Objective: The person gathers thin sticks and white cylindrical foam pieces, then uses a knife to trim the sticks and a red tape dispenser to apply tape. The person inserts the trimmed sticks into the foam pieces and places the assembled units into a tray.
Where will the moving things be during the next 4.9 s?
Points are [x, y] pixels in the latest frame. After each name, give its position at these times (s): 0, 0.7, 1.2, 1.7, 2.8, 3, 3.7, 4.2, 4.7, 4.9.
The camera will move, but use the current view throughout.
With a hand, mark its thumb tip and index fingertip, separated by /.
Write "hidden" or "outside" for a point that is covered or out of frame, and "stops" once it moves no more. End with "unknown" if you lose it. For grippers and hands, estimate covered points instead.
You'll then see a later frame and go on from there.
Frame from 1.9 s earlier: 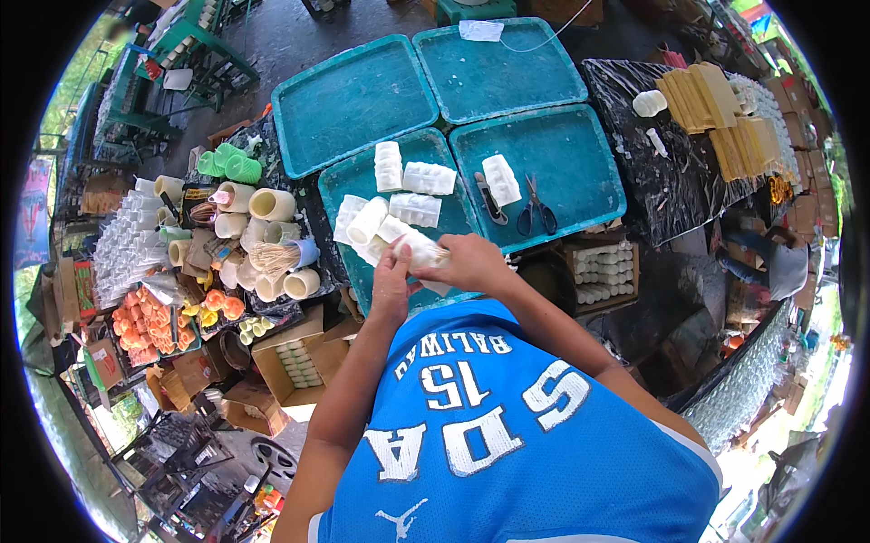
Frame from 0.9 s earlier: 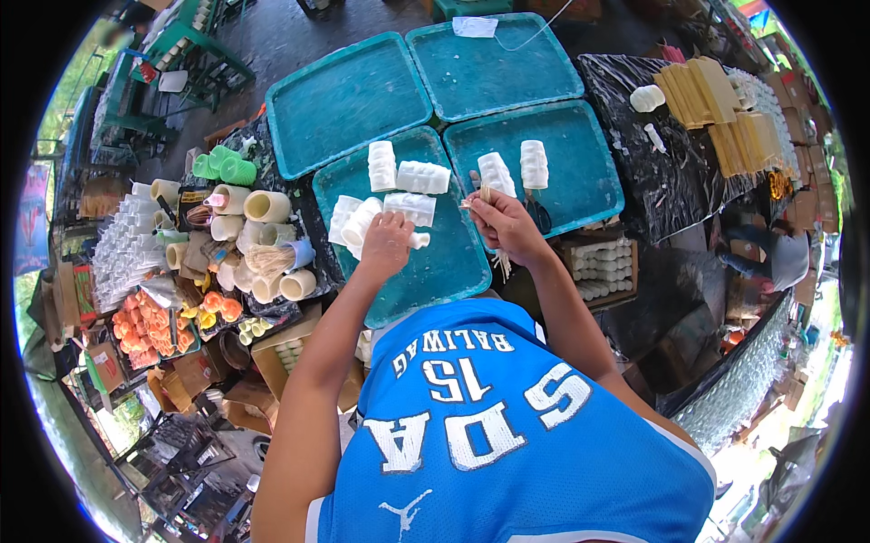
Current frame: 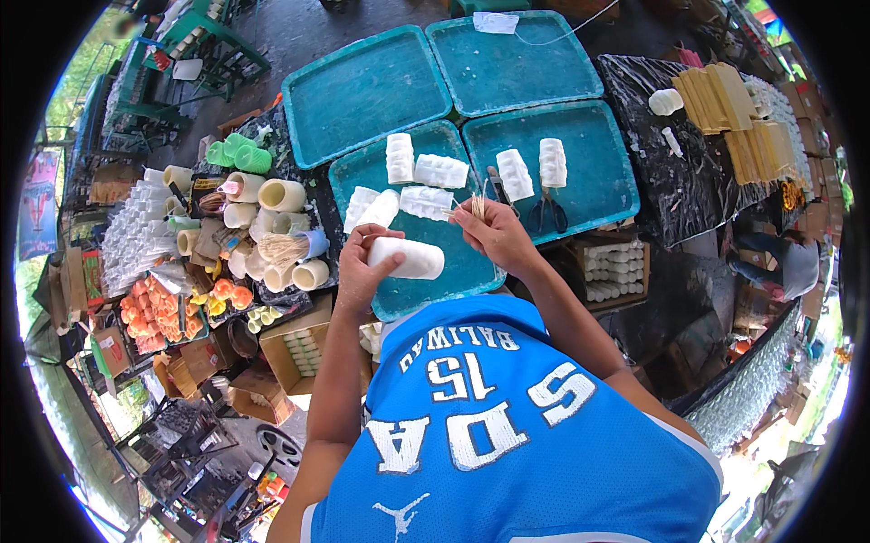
white ribbed cylindrical piece: [406, 258] [430, 268] [424, 262] [401, 260] [412, 285] [410, 287] [405, 279] [375, 257] [386, 257] [387, 262]
bundle of thin sticks: [480, 214] [462, 224] [468, 224] [473, 221] [462, 268] [457, 269] [446, 265] [464, 281] [429, 265] [434, 268]
left hand: [400, 251]/[391, 230] [427, 238]/[425, 238] [407, 238]/[402, 221] [401, 244]/[415, 220] [444, 306]/[429, 245] [442, 306]/[427, 248] [443, 289]/[421, 246] [363, 243]/[387, 231] [361, 251]/[389, 231] [362, 254]/[391, 235]
right hand: [456, 211]/[459, 226] [440, 226]/[443, 233] [439, 229]/[440, 235] [445, 231]/[446, 227] [462, 274]/[445, 267] [452, 282]/[438, 264] [443, 278]/[436, 255] [425, 272]/[429, 261] [411, 269]/[413, 267] [415, 273]/[417, 268]

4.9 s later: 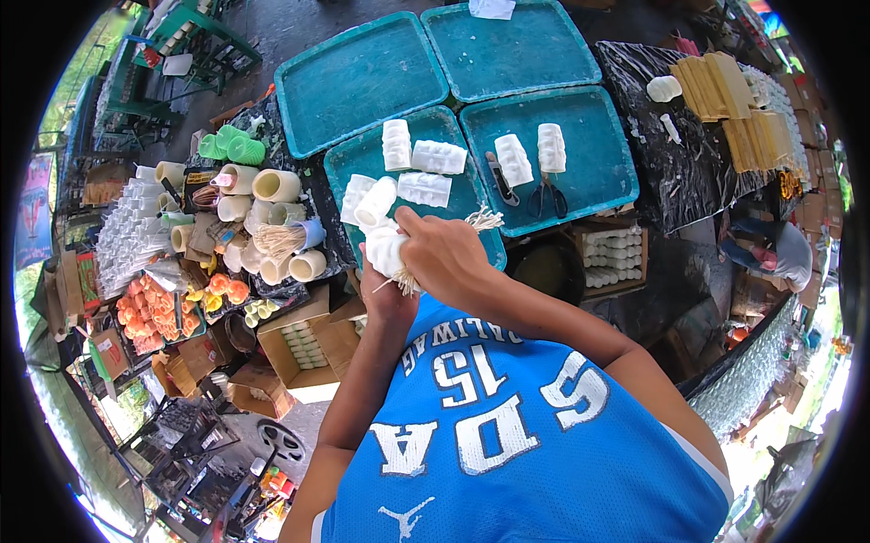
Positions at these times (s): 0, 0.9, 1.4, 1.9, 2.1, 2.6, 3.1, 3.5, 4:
white ribbed cylindrical piece: [387, 250] [396, 242] [402, 238] [397, 228] [397, 233] [367, 269] [398, 276] [414, 253] [408, 262]
bundle of thin sticks: [435, 255] [447, 277] [466, 266] [461, 253] [455, 248] [518, 155] [489, 172] [455, 207] [465, 212]
left hand: [360, 243]/[389, 223] [347, 235]/[353, 216] [391, 235]/[356, 222] [343, 217]/[371, 200] [346, 220]/[373, 203] [338, 249]/[371, 242] [369, 237]/[393, 237] [419, 221]/[419, 220] [410, 229]/[404, 215]
right hand: [416, 260]/[417, 256] [426, 270]/[412, 251] [441, 264]/[427, 245] [436, 250]/[437, 242] [438, 245]/[441, 247] [493, 137]/[494, 146] [468, 142]/[469, 150] [435, 210]/[432, 216] [436, 225]/[438, 220]

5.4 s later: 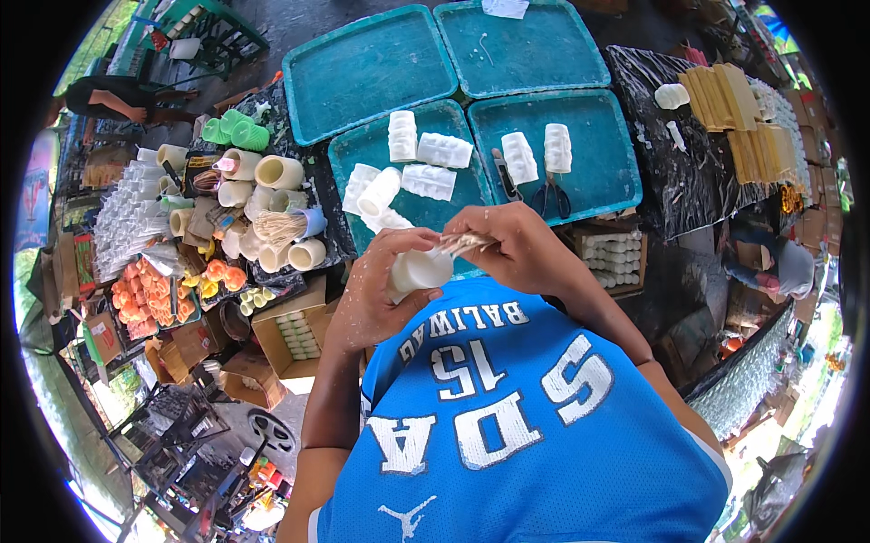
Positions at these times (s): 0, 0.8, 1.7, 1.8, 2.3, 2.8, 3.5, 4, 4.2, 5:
white ribbed cylindrical piece: [420, 270] [416, 275] [402, 268] [383, 250] [375, 243] [399, 246] [404, 228] [427, 228] [421, 224] [479, 215]
bundle of thin sticks: [465, 243] [453, 261] [491, 191] [501, 210] [428, 253] [454, 245] [475, 258] [497, 256] [496, 254] [500, 212]
left hand: [441, 294]/[432, 244] [443, 297]/[420, 239] [367, 240]/[376, 222] [344, 228]/[365, 210] [345, 234]/[375, 211] [363, 243]/[385, 219] [358, 226]/[361, 206] [385, 220]/[379, 203] [366, 212]/[382, 189] [447, 190]/[456, 186]
right hand: [459, 250]/[450, 241] [448, 276]/[437, 257] [468, 188]/[468, 205] [476, 184]/[477, 201] [400, 269]/[397, 257] [416, 252]/[423, 248] [439, 252]/[433, 237] [468, 255]/[469, 241] [468, 252]/[473, 241] [472, 213]/[486, 214]

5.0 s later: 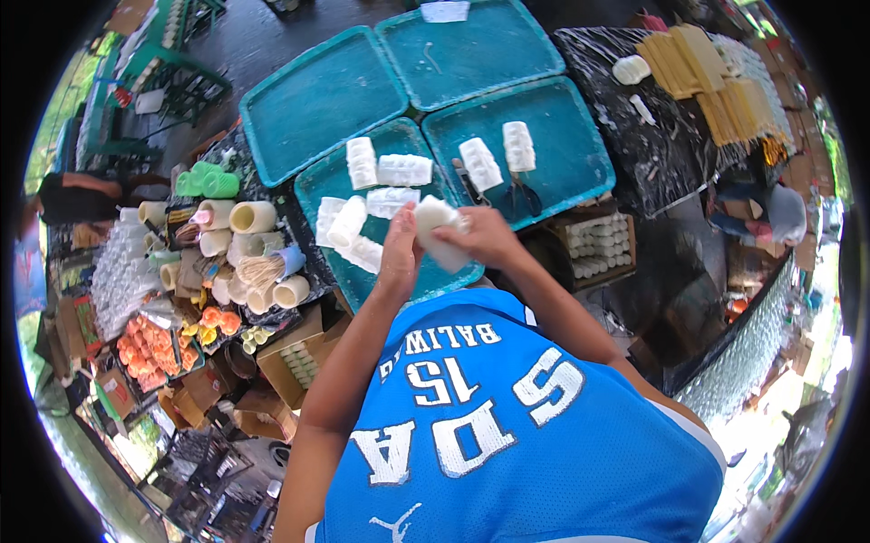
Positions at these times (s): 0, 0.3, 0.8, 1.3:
white ribbed cylindrical piece: [442, 232] [502, 150] stops
white ribbed cylindrical piece: [347, 221] [347, 221] [349, 212] [378, 277]
bundle of thin sticks: [465, 224] [534, 171] [496, 185] [427, 247]
left hand: [407, 212]/[418, 205] [377, 242]/[365, 231] [358, 217]/[340, 206] [379, 275]/[384, 240]
right hand: [436, 231]/[452, 227] [499, 157]/[520, 152] [467, 181]/[458, 180] [415, 248]/[406, 238]

